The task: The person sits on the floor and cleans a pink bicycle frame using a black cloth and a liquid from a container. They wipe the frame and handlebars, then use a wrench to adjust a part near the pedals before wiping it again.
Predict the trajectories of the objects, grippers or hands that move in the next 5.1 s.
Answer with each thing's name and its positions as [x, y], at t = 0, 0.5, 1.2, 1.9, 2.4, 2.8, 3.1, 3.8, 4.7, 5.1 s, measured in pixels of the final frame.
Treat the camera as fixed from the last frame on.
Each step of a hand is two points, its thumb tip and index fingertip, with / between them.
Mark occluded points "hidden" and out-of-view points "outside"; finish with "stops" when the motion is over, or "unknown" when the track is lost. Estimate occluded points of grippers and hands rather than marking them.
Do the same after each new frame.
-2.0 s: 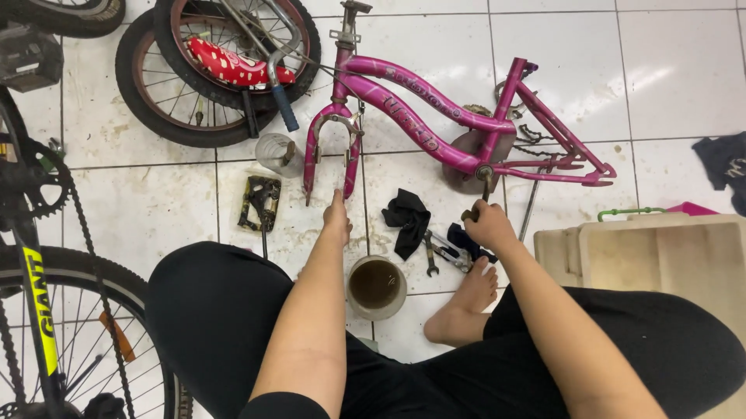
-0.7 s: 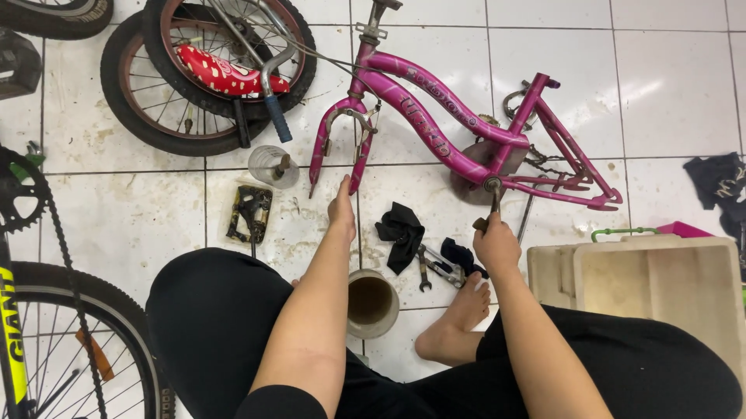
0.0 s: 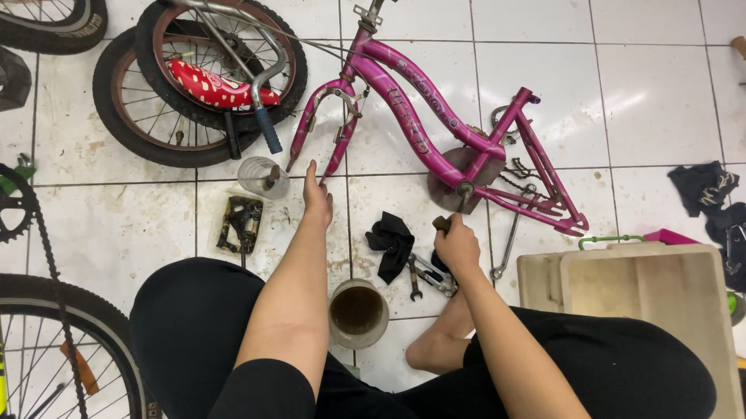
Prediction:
pink bicycle frame: [423, 147] [414, 142] [408, 144] [405, 150] [408, 151] [408, 149] [406, 148] [412, 156] stops
small brown scrubbing sponge: [442, 223] [423, 211] [412, 220] [406, 225] [456, 187] [445, 191] [443, 193] [433, 220] [441, 213] [436, 216]
left hand: [314, 156]/[309, 174] [347, 180]/[332, 188] [373, 185]/[361, 168] [389, 215]/[374, 198] [425, 253]/[401, 233] [436, 246]/[415, 234] [433, 248]/[416, 237] [434, 252]/[413, 245] [425, 246]/[409, 245] [422, 248]/[412, 248]
right hand: [442, 233]/[450, 225] [425, 220]/[432, 211] [416, 227]/[424, 216] [408, 235]/[418, 219] [445, 193]/[462, 177] [449, 196]/[448, 188] [446, 199]/[439, 190] [431, 230]/[425, 225] [436, 222]/[440, 205] [439, 224]/[435, 213]

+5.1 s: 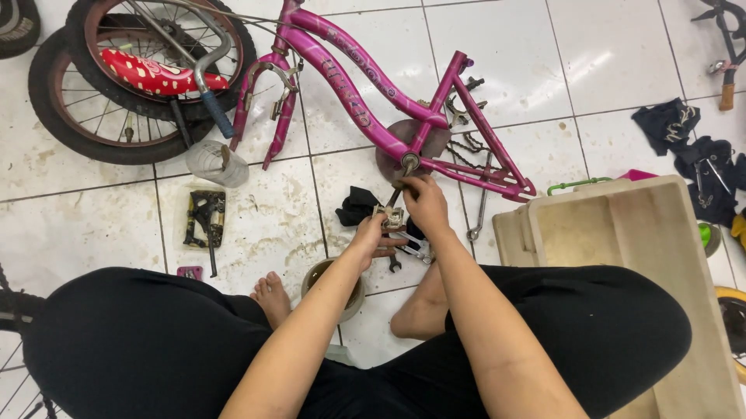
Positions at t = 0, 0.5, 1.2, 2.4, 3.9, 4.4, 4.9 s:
pink bicycle frame: [364, 121] [363, 122] [336, 108] [359, 122] stops
small brown scrubbing sponge: [401, 183] [396, 188] [355, 141] [395, 178] [411, 159] [410, 173] [415, 155]
left hand: [387, 214]/[380, 218] [385, 215]/[376, 219] [204, 127]/[174, 115] [375, 200]/[364, 211] [389, 234]/[363, 223] [398, 218]/[377, 215] [392, 221]/[372, 204]
right hand: [405, 190]/[400, 180] [400, 195]/[395, 185] [350, 149]/[350, 144] [395, 196]/[386, 190] [414, 161]/[406, 159] [413, 174]/[402, 166] [423, 167]/[414, 149]

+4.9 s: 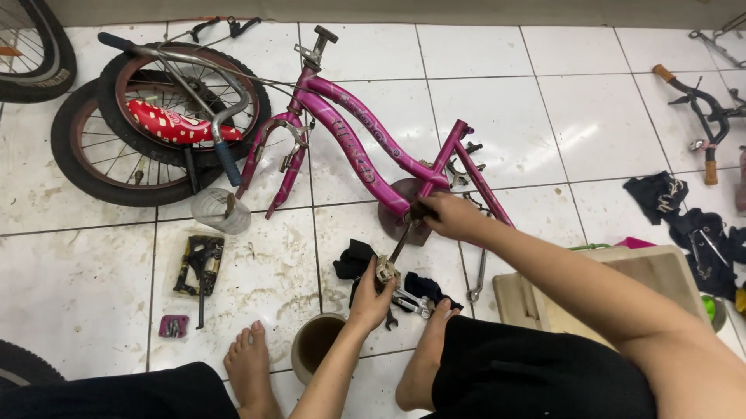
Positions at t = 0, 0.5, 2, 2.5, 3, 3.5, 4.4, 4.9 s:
small brown scrubbing sponge: [418, 211] [403, 232] [412, 225] [429, 201] [417, 202] [417, 212] [422, 214] [429, 213]
right hand: [426, 223]/[417, 205] [408, 246]/[398, 241] [413, 242]/[406, 232] [427, 209]/[422, 196] [424, 210]/[417, 202] [424, 228]/[415, 216] [425, 228]/[420, 218] [420, 221]/[420, 212]

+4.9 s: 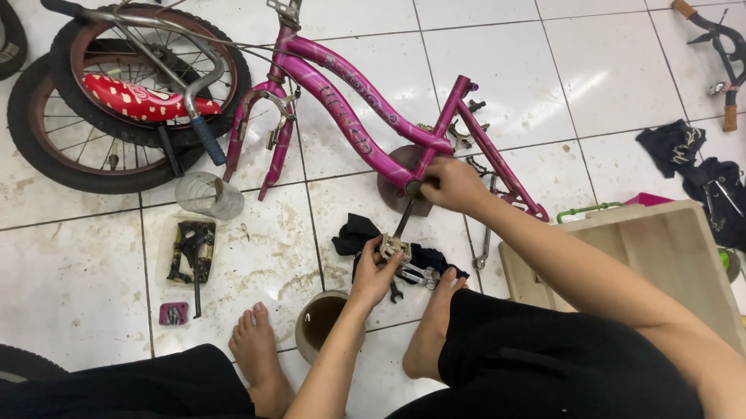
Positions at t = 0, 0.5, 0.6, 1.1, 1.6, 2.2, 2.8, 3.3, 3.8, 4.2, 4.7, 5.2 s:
small brown scrubbing sponge: [428, 182] [416, 180] [414, 179] [406, 171] [417, 178] [427, 168] [428, 167] [415, 176] [413, 185] [427, 152] [424, 173] [439, 115]
right hand: [419, 191]/[419, 181] [431, 180]/[422, 179] [429, 178]/[416, 175] [424, 186]/[406, 172] [423, 192]/[410, 188] [440, 176]/[429, 165] [440, 177]/[437, 170] [424, 194]/[418, 185] [420, 197]/[416, 191] [438, 168]/[427, 160] [435, 183]/[427, 173] [447, 133]/[438, 124]

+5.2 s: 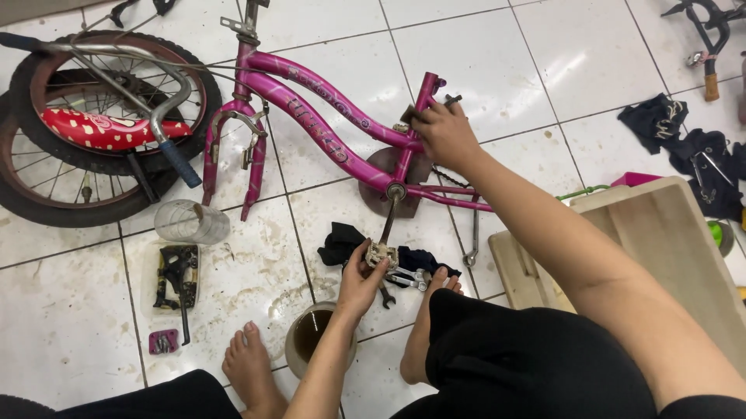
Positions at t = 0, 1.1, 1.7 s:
small brown scrubbing sponge: [410, 115] [412, 165] [401, 202]
right hand: [420, 133]/[410, 125] [420, 177]/[416, 169] [413, 210]/[404, 205]

